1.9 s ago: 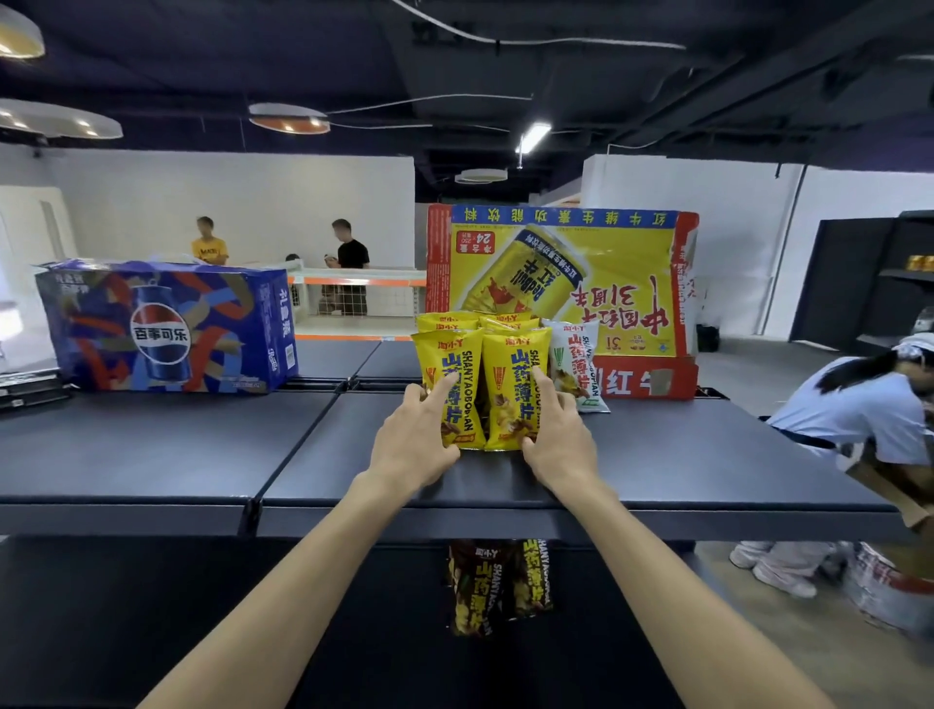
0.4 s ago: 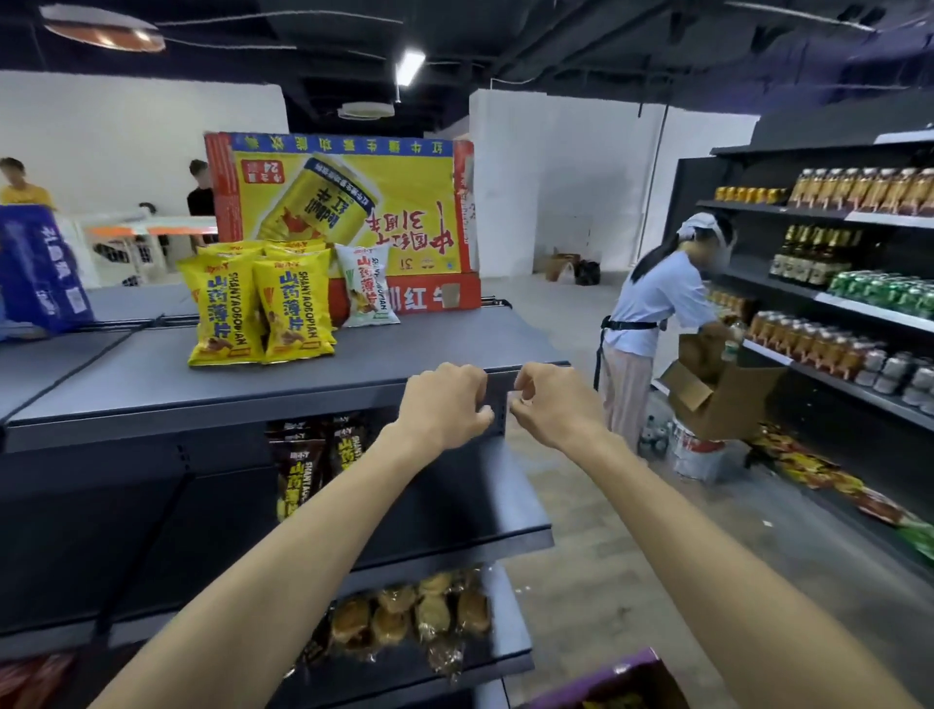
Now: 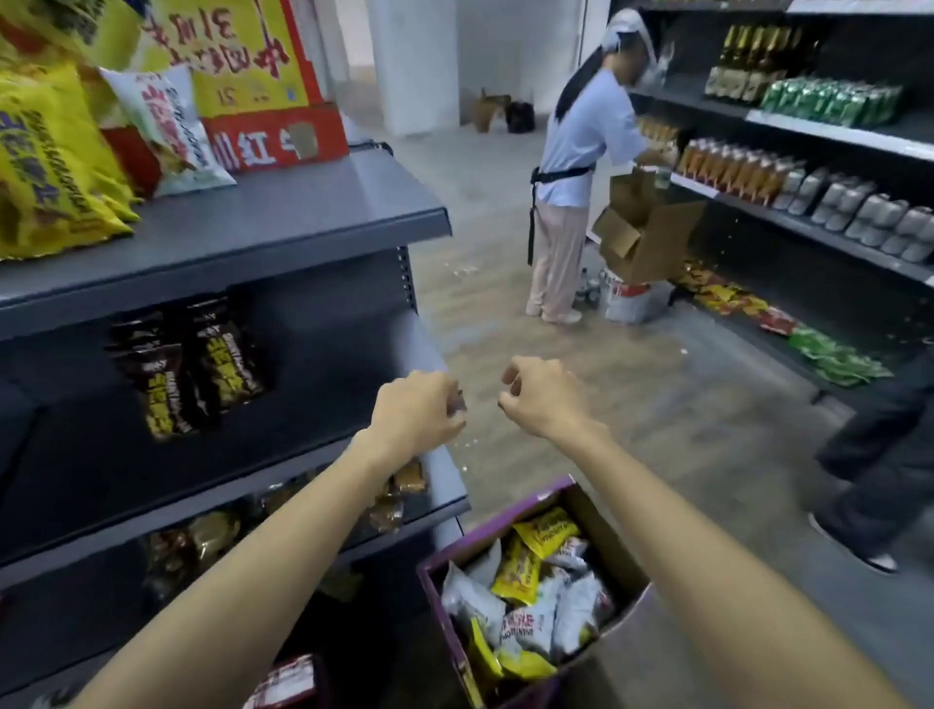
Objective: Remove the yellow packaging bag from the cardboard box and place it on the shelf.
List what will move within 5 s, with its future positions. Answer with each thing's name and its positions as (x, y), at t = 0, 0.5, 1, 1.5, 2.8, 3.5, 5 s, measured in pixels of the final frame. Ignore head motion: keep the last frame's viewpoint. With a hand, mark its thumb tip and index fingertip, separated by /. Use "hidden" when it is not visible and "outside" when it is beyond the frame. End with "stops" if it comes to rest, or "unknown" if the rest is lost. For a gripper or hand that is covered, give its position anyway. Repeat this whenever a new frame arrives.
yellow snack bag: (517, 572) (517, 572) (517, 572) (522, 565) (526, 568) (507, 585) (467, 508)
yellow snack bag: (546, 532) (546, 532) (546, 532) (533, 533) (553, 555) (539, 583) (517, 498)
left hand: (456, 409)/(448, 405) (504, 526)/(495, 524) (507, 577)/(497, 571) (519, 565)/(513, 556) (531, 564)/(520, 544) (493, 587)/(502, 552) (476, 531)/(452, 477)
right hand: (501, 391)/(505, 380) (581, 561)/(588, 553) (560, 580)/(570, 574) (552, 508)/(557, 506) (558, 560)/(558, 532) (545, 602)/(549, 558) (526, 543)/(524, 474)

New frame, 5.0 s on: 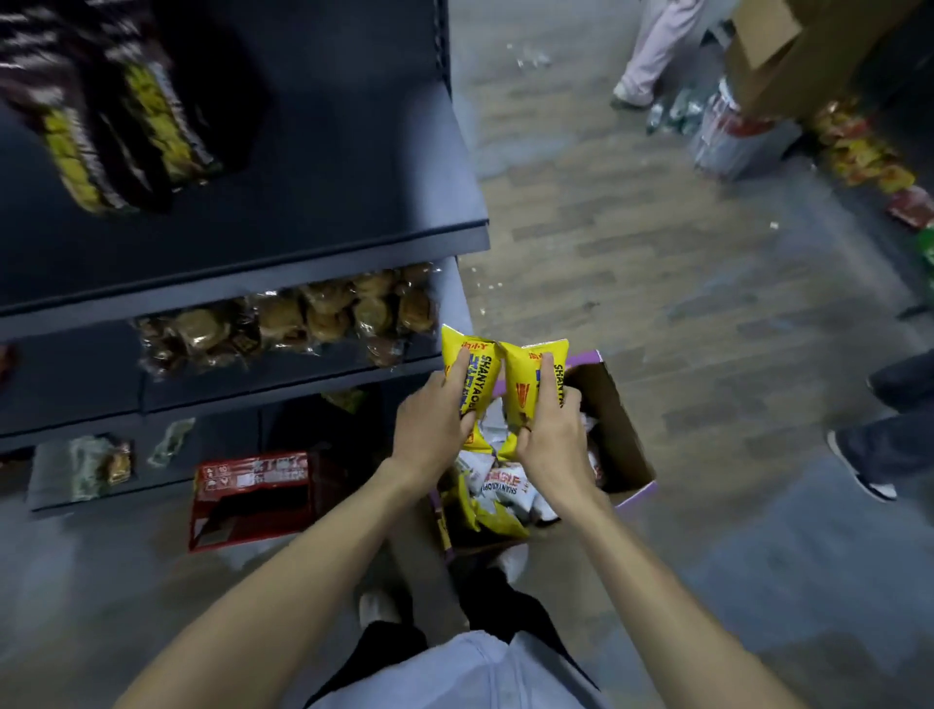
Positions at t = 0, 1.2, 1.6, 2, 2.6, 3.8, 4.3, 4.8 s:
yellow snack bag: (471, 376) outside outside outside outside outside outside outside
yellow snack bag: (533, 380) outside outside outside outside outside outside outside

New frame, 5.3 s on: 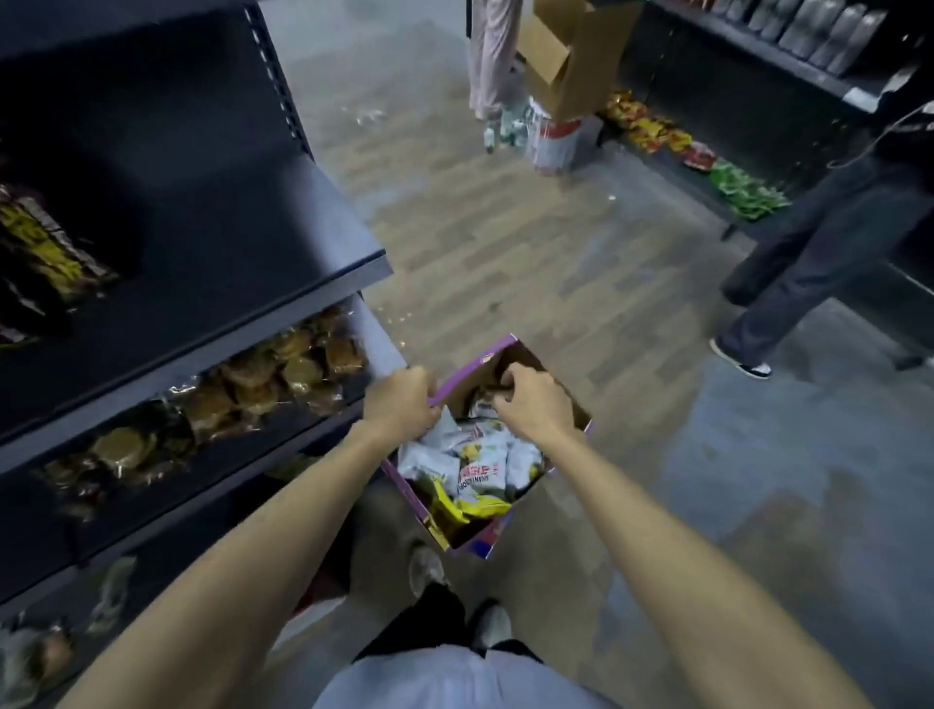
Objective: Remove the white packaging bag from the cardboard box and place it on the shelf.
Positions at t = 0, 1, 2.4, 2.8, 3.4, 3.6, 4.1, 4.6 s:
white snack bag: (522, 462) (522, 462) (510, 412) stops
left hand: (437, 402)/(428, 394) (467, 463)/(459, 446) (479, 426)/(464, 421) (478, 435)/(471, 411) (479, 436)/(460, 413) (490, 450)/(467, 421) (489, 455)/(467, 413) (485, 428)/(466, 407)
right hand: (498, 398)/(507, 389) (529, 452)/(535, 448) (506, 425)/(522, 397) (504, 428)/(527, 398) (506, 423)/(521, 388) (497, 431)/(516, 396) (493, 428)/(514, 394) (508, 420)/(518, 391)

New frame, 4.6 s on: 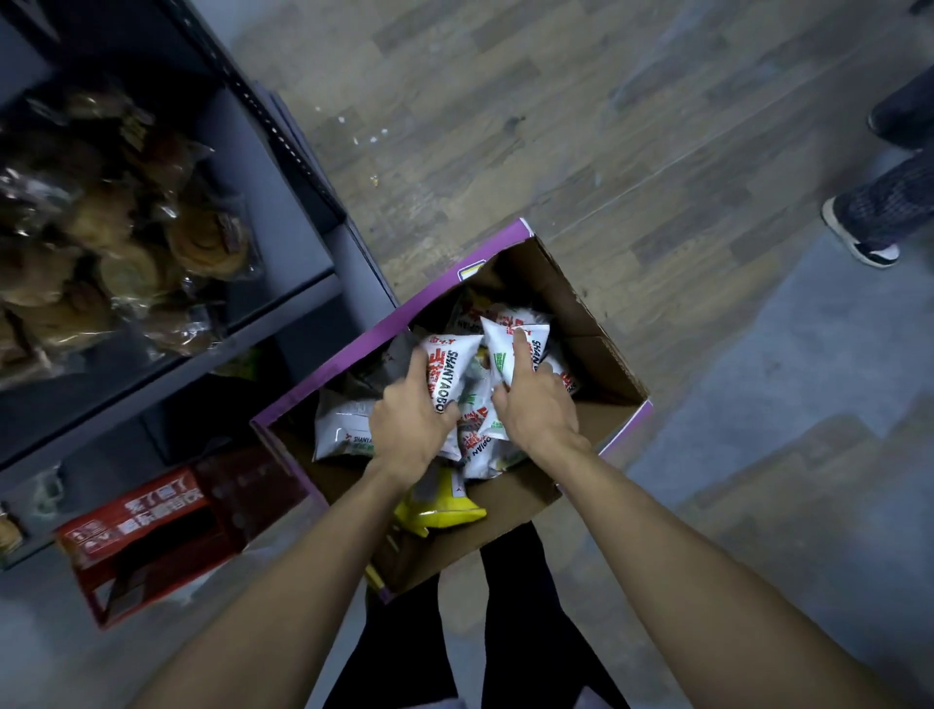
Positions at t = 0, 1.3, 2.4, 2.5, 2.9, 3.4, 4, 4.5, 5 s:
white snack bag: (445, 380) outside hidden hidden hidden hidden hidden hidden hidden

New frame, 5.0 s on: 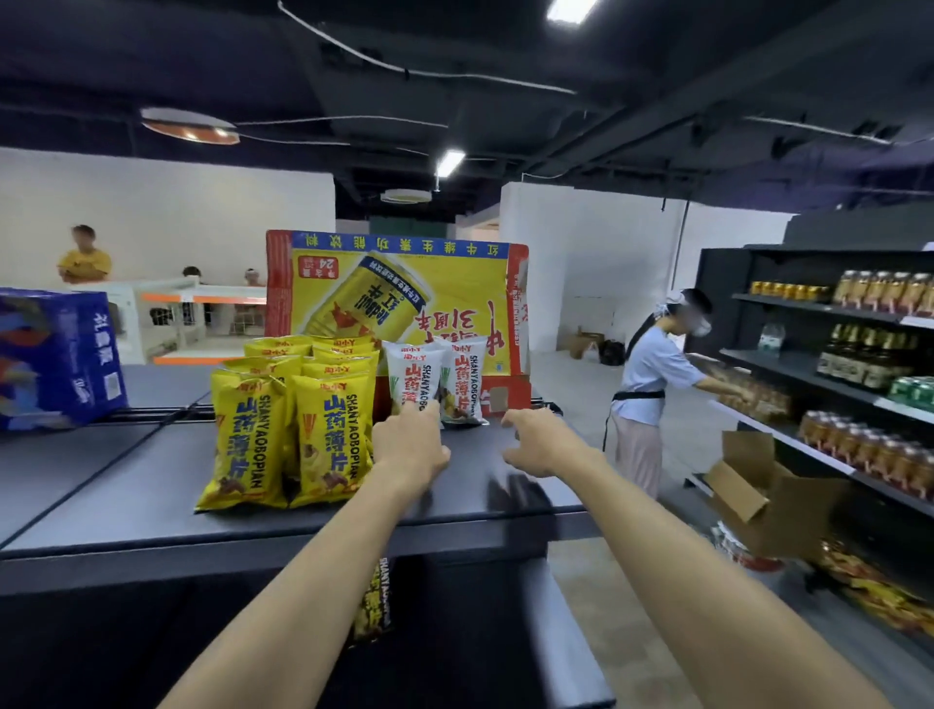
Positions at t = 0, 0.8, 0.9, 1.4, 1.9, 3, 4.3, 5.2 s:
left hand: (439, 439)/(431, 412) (626, 508)/(610, 496) (678, 539)/(661, 526) outside outside outside outside outside
right hand: (511, 450)/(508, 425) (720, 556)/(710, 534) (759, 590)/(754, 570) outside outside outside outside outside

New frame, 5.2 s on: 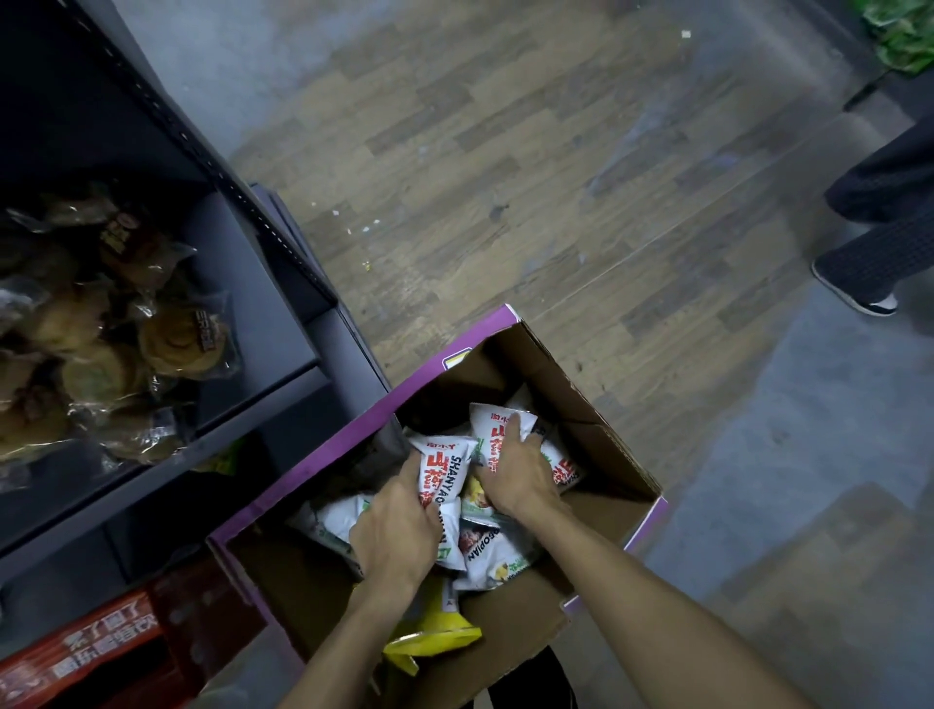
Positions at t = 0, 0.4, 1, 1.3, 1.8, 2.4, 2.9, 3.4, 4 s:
white snack bag: (441, 490) (468, 470) (482, 467) (473, 466) (461, 459) outside hidden hidden hidden
white snack bag: (498, 446) (530, 446) (536, 458) (528, 458) (533, 450) (434, 633) hidden hidden hidden
left hand: (436, 491)/(418, 442) (460, 480)/(444, 432) (516, 498)/(476, 444) (492, 499)/(469, 440) (490, 487)/(448, 416) outside/(222, 608) unknown
right hand: (477, 464)/(522, 412) (534, 475)/(552, 405) (518, 496)/(550, 439) (520, 479)/(538, 424) (519, 474)/(540, 403) (420, 673)/(452, 502) unknown

